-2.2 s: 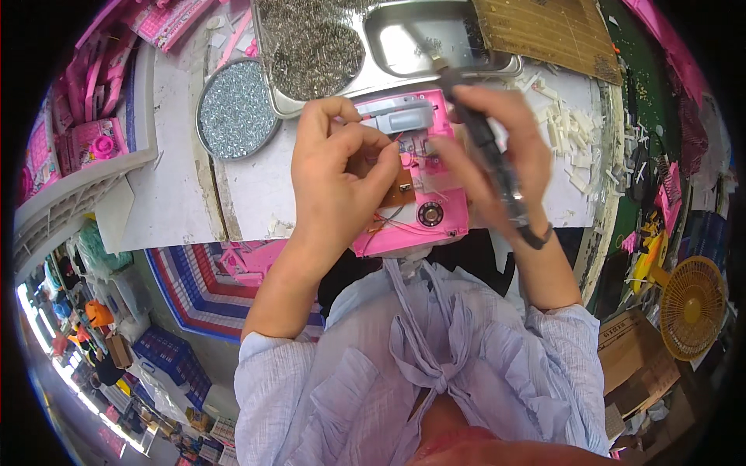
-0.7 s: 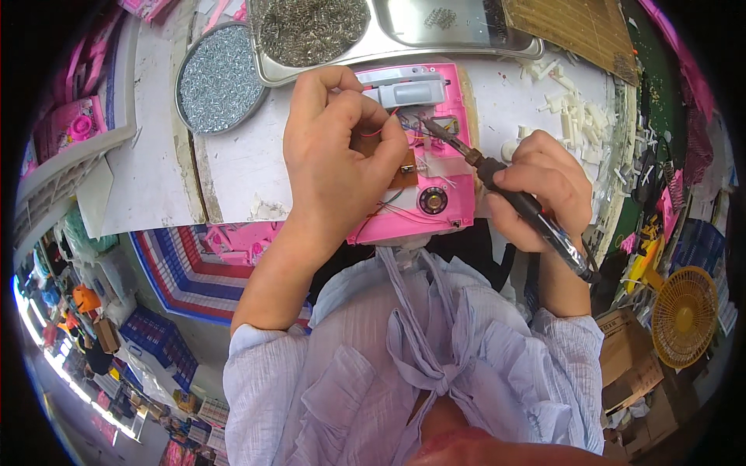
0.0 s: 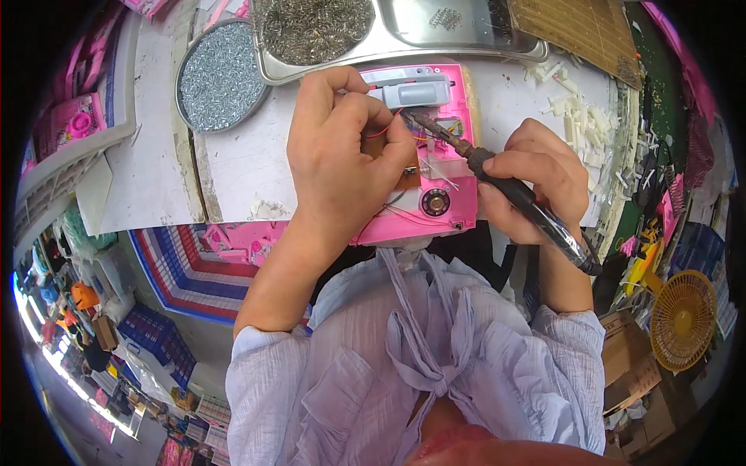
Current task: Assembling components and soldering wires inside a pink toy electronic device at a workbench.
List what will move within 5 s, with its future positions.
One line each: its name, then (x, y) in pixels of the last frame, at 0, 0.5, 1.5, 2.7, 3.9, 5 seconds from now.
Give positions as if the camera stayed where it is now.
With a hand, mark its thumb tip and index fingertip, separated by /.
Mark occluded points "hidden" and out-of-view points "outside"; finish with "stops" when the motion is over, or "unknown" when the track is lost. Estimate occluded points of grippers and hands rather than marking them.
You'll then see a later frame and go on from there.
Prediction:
black soldering iron: (499, 177) (502, 177) (559, 195) (553, 225) (517, 186) (479, 153)
pink toy housing with electronics: (413, 157) (413, 159) (399, 150) stops
left hand: (391, 125)/(381, 121) (389, 123)/(380, 119) (428, 188)/(443, 171) (419, 189)/(422, 176) (423, 183)/(423, 171) (423, 166)/(419, 161)
right hand: (483, 174)/(489, 160) (484, 178)/(495, 162) (539, 193)/(562, 178) (536, 236)/(544, 203) (483, 210)/(498, 167) (447, 165)/(463, 125)

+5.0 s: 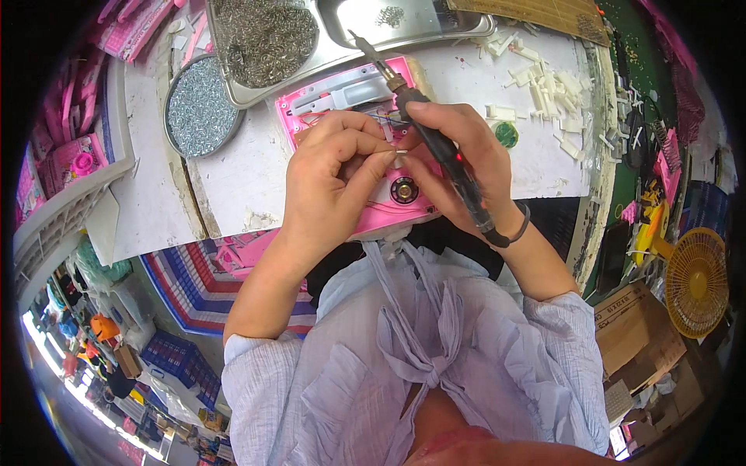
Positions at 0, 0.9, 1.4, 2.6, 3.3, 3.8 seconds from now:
black soldering iron: (434, 135) (523, 185) (501, 208) (504, 212) (505, 214) (499, 211)
left hand: (389, 158)/(383, 154) (391, 182)/(390, 171) (390, 178)/(389, 165) (390, 175)/(389, 165) (387, 186)/(396, 171) (387, 184)/(396, 170)
right hand: (409, 153)/(407, 111) (501, 193)/(512, 157) (486, 216)/(483, 192) (491, 221)/(494, 199) (489, 224)/(490, 202) (484, 218)/(481, 199)

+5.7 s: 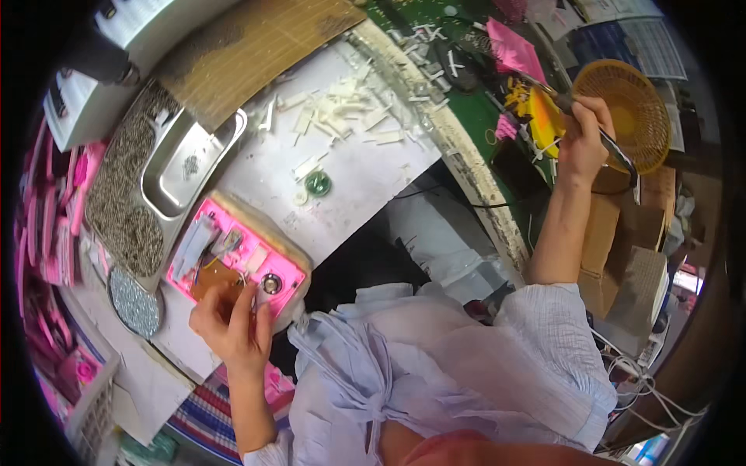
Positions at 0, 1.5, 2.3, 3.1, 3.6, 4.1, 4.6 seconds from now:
black soldering iron: (579, 114) (502, 60) stops
pink toy housing with electronics: (237, 263) (238, 268) (249, 265) (254, 263) (252, 263) (250, 265) (246, 270)
left hand: (260, 304)/(248, 287) (210, 271)/(197, 268) (235, 249)/(229, 235) (237, 247)/(231, 236) (235, 244)/(229, 236) (233, 242)/(228, 235) (225, 233)/(221, 223)
right hand: (570, 100)/(570, 96) (345, 166)/(334, 136) (251, 226)/(260, 215) (253, 213)/(268, 207) (248, 218)/(258, 204) (250, 221)/(263, 211) (276, 38)/(282, 37)

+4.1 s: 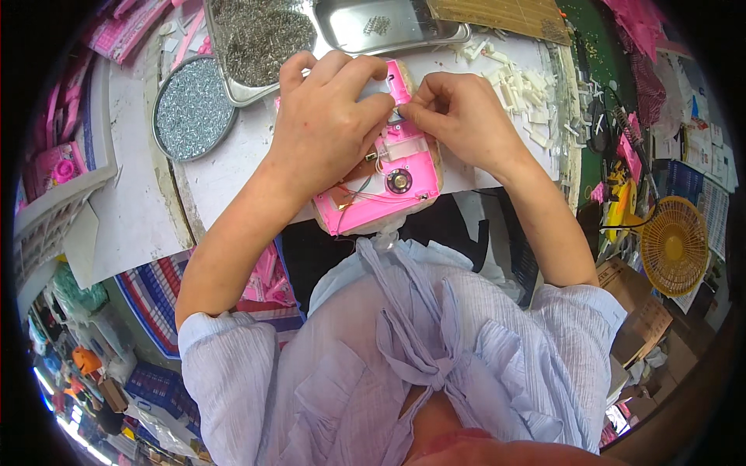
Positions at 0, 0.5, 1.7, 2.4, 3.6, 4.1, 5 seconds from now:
pink toy housing with electronics: (368, 151) (367, 153) (370, 141) (370, 141) (374, 214) (380, 215) (383, 219)
pink plastic back cover: hidden hidden (627, 35) (348, 95) (360, 142) (366, 138) (359, 145)
left hand: (381, 118)/(382, 108) (373, 105)/(382, 92) (393, 140)/(412, 108) (317, 131)/(280, 80) (336, 189)/(295, 138) (316, 217)/(312, 166) (264, 123)/(258, 125)
right hand: (408, 112)/(418, 113) (513, 1)/(511, 3) (650, 43)/(648, 41) (448, 123)/(451, 52) (414, 161)/(395, 126) (433, 156)/(409, 133) (212, 50)/(219, 44)

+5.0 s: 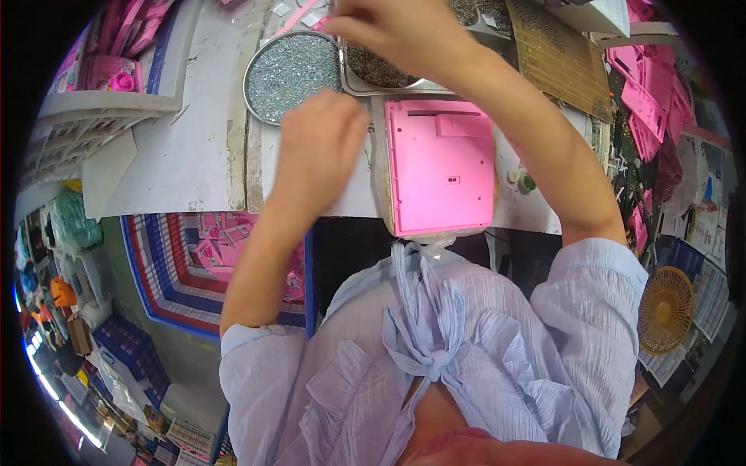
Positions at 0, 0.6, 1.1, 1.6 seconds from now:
left hand: (364, 119)/(355, 118) (393, 126)/(363, 123) (296, 93)/(279, 92) (290, 75)/(270, 89)
right hand: (338, 32)/(341, 30) (481, 103)/(485, 103) (464, 62)/(471, 54) (277, 44)/(282, 42)

